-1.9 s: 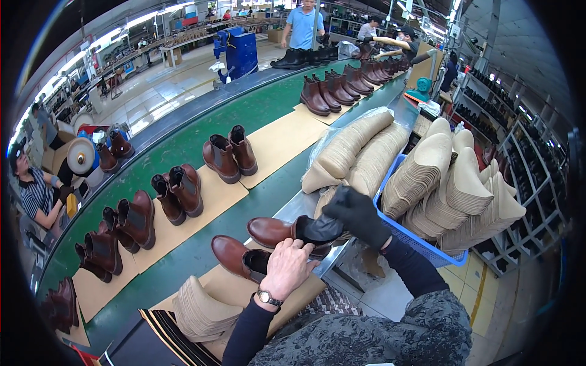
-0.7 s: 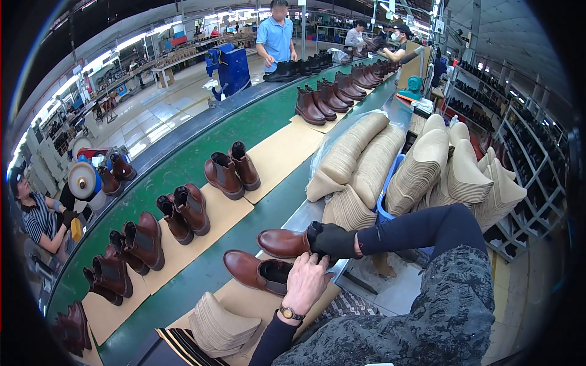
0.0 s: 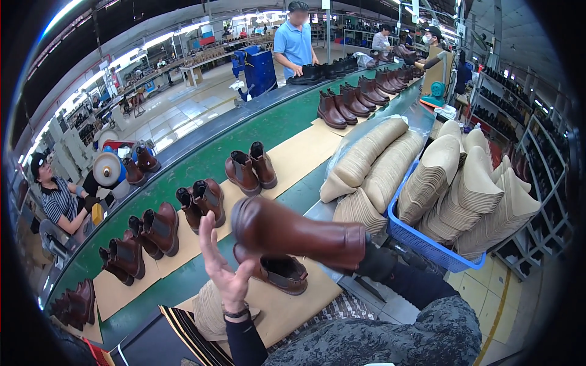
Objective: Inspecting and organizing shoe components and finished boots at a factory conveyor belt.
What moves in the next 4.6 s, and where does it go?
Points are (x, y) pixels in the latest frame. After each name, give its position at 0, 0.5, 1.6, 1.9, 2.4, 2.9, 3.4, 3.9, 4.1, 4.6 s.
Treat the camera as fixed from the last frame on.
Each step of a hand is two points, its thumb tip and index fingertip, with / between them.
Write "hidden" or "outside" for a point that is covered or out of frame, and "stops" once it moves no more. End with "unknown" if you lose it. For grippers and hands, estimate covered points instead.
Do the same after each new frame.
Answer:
brown leather Chelsea boot: (298, 236) (241, 296) (283, 306) (282, 313) (262, 306) (247, 301) (235, 308) (237, 292) (280, 197) (281, 243)
left hand: (257, 262)/(202, 218) (166, 316)/(196, 276) outside outside (154, 342)/(192, 325) (149, 286)/(188, 281) (128, 293)/(163, 291) (183, 324)/(166, 264) (233, 272)/(197, 236) (271, 265)/(263, 255)
right hand: (317, 251)/(310, 234) (241, 284)/(236, 280) (253, 318)/(240, 315) (256, 339)/(240, 342) (248, 295)/(219, 292) (202, 302)/(187, 290) (259, 275)/(270, 257) (244, 254)/(254, 236) (303, 220)/(301, 202) (316, 241)/(305, 231)

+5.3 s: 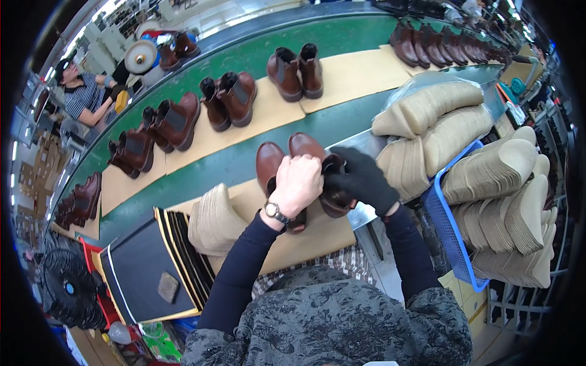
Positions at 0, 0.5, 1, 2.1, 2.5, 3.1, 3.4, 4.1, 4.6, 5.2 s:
brown leather Chelsea boot: (322, 167) (317, 200) (314, 205) (314, 186) (314, 186) (314, 186) (313, 176) (372, 73) (356, 59) (357, 66)
brown leather Chelsea boot: (277, 178) (282, 189) (297, 199) (289, 190) (273, 195) (274, 192) (272, 193) (334, 65) stops
left hand: (316, 178)/(312, 172) (315, 191)/(314, 182) (307, 190)/(303, 180) (305, 187)/(300, 170) (265, 199)/(258, 188) (282, 214)/(264, 188) (257, 217)/(256, 199) (295, 227)/(283, 210) stops
right hand: (328, 179)/(326, 160) (320, 191)/(320, 183) (310, 198)/(315, 186) (342, 179)/(348, 163) (345, 230)/(352, 209) (303, 241)/(291, 226) (292, 229)/(306, 224) (338, 33)/(345, 33) (341, 69)/(353, 50) (289, 165)/(295, 157)

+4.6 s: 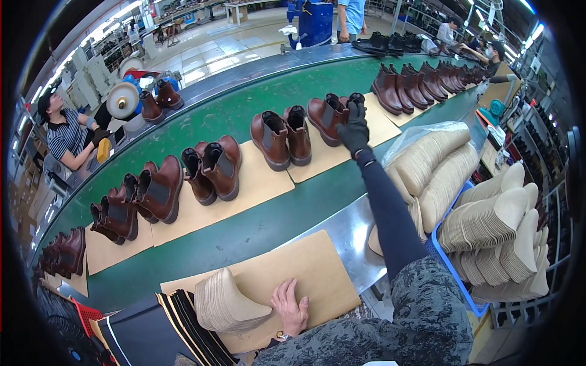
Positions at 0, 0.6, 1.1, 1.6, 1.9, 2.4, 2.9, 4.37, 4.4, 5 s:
brown leather Chelsea boot: (351, 110) (356, 121) stops
left hand: (308, 297)/(295, 282) (307, 294)/(294, 279) (325, 336)/(328, 332) (330, 324)/(328, 322) (314, 305)/(311, 306) (316, 303)/(312, 305) (318, 305)/(313, 307) (319, 305)/(315, 306) (319, 305)/(316, 306) (313, 304)/(312, 305)
right hand: (339, 125)/(351, 104) (292, 232)/(297, 224) (291, 231)/(298, 228) stops

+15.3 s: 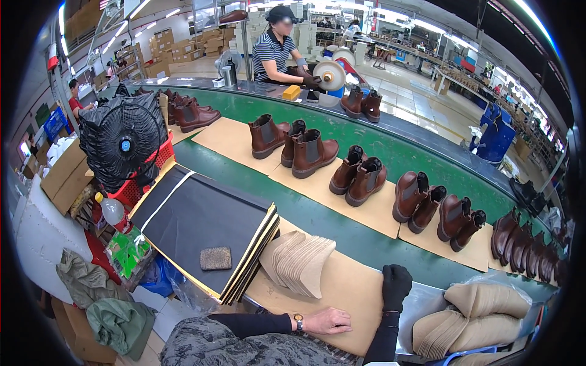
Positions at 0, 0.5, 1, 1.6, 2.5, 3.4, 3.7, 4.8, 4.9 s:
left hand: (350, 331)/(345, 327) (349, 330)/(346, 327) (350, 330)/(345, 327) (337, 327)/(333, 325) (342, 326)/(337, 324) (350, 330)/(345, 327) stops
right hand: (388, 268)/(391, 270) (388, 268)/(391, 270) (387, 268)/(390, 270) (378, 262)/(387, 259) unknown

